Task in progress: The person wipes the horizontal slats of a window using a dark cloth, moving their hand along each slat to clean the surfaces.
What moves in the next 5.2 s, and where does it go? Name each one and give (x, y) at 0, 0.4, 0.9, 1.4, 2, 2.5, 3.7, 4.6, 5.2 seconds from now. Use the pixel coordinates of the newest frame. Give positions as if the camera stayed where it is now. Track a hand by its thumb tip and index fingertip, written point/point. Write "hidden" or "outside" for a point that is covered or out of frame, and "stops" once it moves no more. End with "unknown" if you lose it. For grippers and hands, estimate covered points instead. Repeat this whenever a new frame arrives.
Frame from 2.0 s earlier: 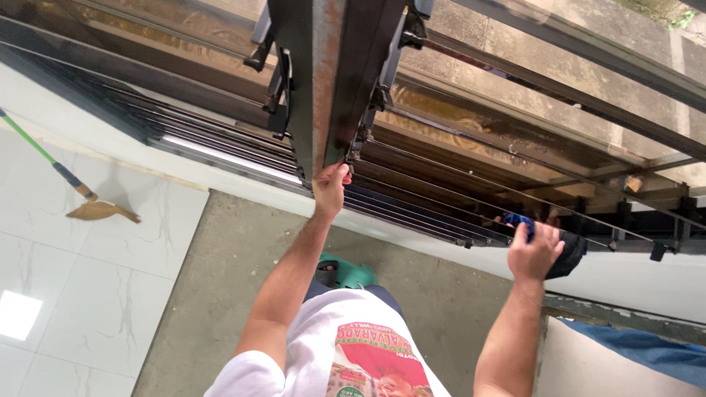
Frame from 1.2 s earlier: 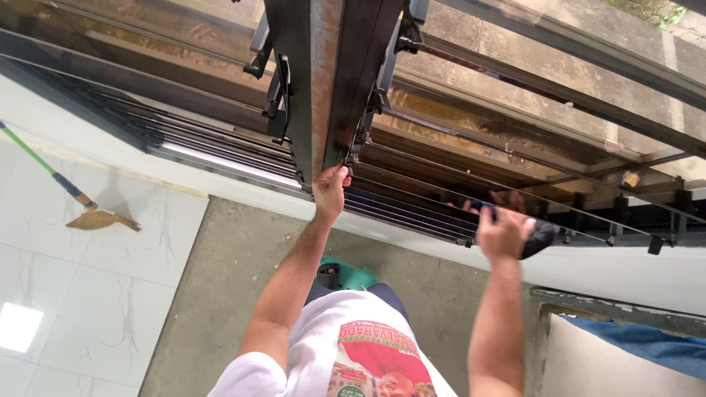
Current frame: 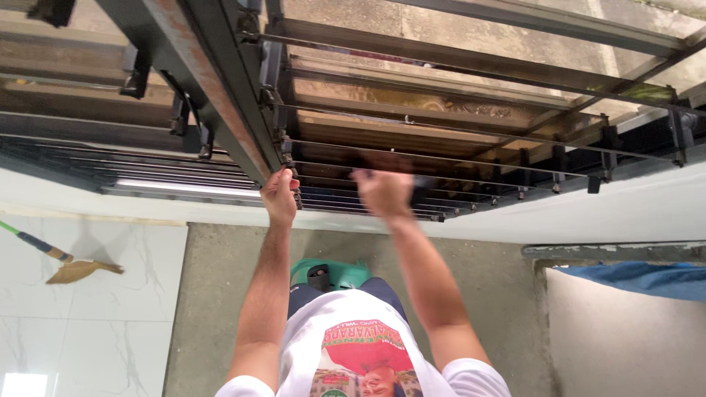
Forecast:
dark cloth with blue trim: (410, 187) (470, 194) (343, 183) (507, 195) (338, 176) (396, 181) (434, 186) (500, 201) (456, 185)
right hand: (354, 178)/(359, 169) (421, 168)/(428, 167) (296, 192)/(287, 166) (452, 178)/(457, 174) (335, 202)/(310, 169) (371, 196)/(363, 168) (431, 196)/(409, 176) (459, 180)/(459, 170) (420, 182)/(422, 186)

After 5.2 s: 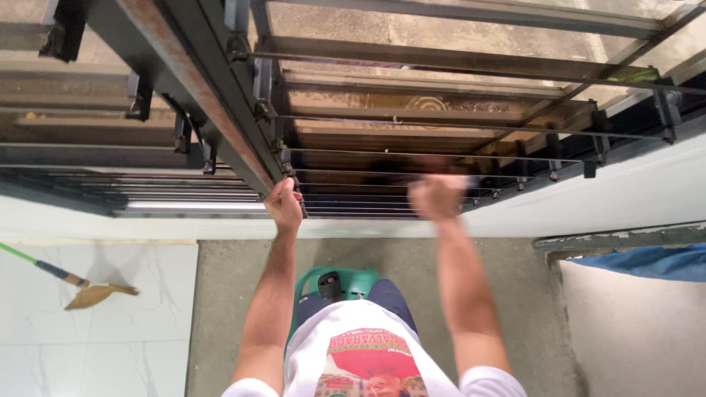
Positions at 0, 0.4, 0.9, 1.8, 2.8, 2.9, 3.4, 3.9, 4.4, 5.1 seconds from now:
dark cloth with blue trim: (458, 183) (406, 177) (478, 185) (298, 177) (345, 185) (353, 188) (336, 187) (480, 199) (392, 184) (312, 177)
right hand: (422, 182)/(424, 186) (357, 179)/(361, 181) (435, 180)/(434, 172) (301, 183)/(290, 154) (323, 193)/(297, 172) (330, 205)/(312, 177) (288, 198)/(290, 166) (435, 178)/(437, 170) (346, 171)/(348, 176) (285, 171)/(285, 153)

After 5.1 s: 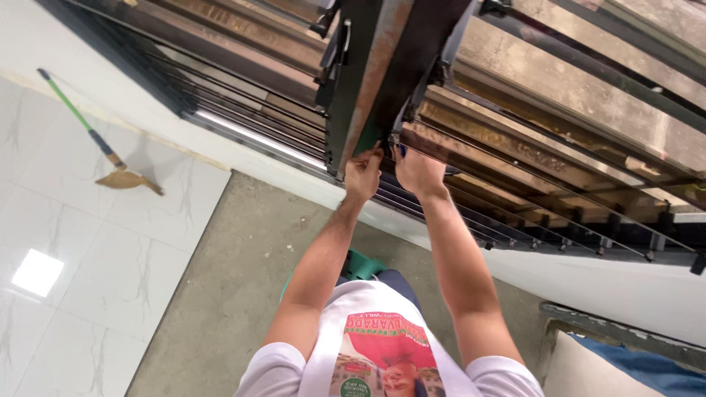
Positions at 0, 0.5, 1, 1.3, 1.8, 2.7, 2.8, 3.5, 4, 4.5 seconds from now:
dark cloth with blue trim: (419, 161) (479, 196) (485, 192) (479, 189) (452, 175) (557, 225) (585, 238) (580, 237) (467, 189) (446, 179)
left hand: (379, 152)/(382, 157) (377, 153)/(380, 150) (381, 151)/(386, 152) (382, 152)/(386, 152) (381, 150)/(386, 149) (376, 150)/(380, 148) (378, 150)/(382, 148) (380, 148)/(379, 143) (383, 148)/(383, 148) (390, 149)/(387, 148)
right hand: (396, 146)/(402, 128) (429, 162)/(441, 167) (443, 170)/(445, 173) (459, 178)/(457, 178) (412, 170)/(414, 153) (540, 217)/(534, 206) (571, 223)/(566, 223) (532, 212)/(546, 226) (440, 177)/(435, 177) (402, 167)/(406, 148)

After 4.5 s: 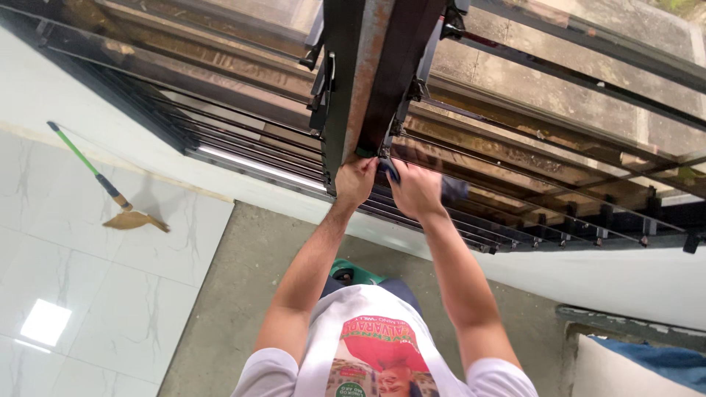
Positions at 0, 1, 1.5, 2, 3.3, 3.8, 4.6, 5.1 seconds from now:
dark cloth with blue trim: (432, 183) (548, 231) (524, 216) (428, 183) (506, 209) (574, 234) (576, 237) (599, 254)
right hand: (389, 175)/(392, 156) (506, 184)/(509, 185) (464, 183)/(475, 187) (381, 159)/(383, 152) (454, 184)/(455, 185) (523, 206)/(527, 208) (526, 206)/(537, 202) (553, 223)/(557, 221)

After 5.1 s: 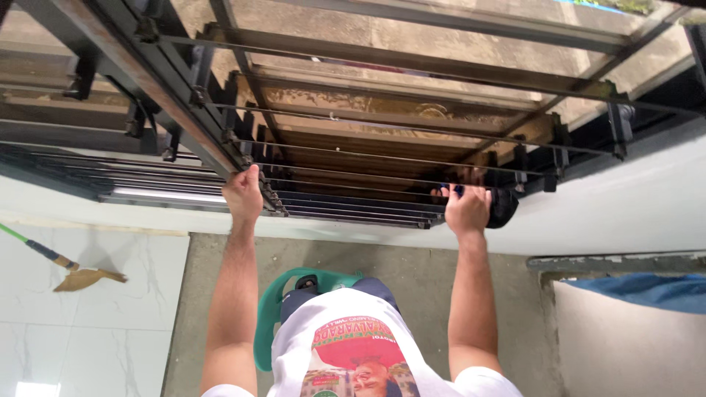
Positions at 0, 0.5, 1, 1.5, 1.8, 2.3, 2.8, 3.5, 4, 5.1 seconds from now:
dark cloth with blue trim: (493, 205) (401, 188) (421, 186) (389, 182) (459, 190) (309, 174) (473, 201) (428, 190) (315, 177) (300, 173)
right hand: (447, 185)/(451, 182) (374, 184)/(378, 178) (377, 181)/(384, 172) (343, 175)/(342, 176) (400, 179)/(407, 174) (269, 189)/(266, 163) (432, 178)/(444, 169) (379, 178)/(382, 175) (278, 190)/(271, 166) (248, 174)/(247, 148)

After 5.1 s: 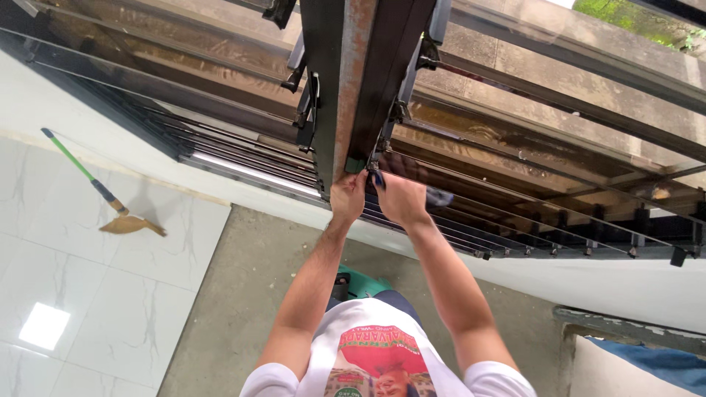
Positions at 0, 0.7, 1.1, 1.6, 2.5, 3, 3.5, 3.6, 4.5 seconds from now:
dark cloth with blue trim: (425, 192) (580, 245) (500, 225) (487, 216) (431, 195) (573, 246) (447, 200) (499, 221) (443, 183)
left hand: (365, 172)/(362, 180) (362, 175)/(362, 177) (364, 174)/(363, 177) (358, 172)/(357, 188) (356, 173)/(362, 184) (365, 174)/(367, 176) (361, 175)/(363, 175) (361, 175)/(363, 175) (365, 166)/(369, 161)
right hand: (374, 183)/(378, 158) (525, 213)/(534, 207) (454, 209)/(460, 205) (435, 202)/(440, 195) (377, 177)/(384, 165) (524, 211)/(531, 216) (402, 182)/(406, 174) (454, 194)/(461, 186) (393, 186)/(403, 165)

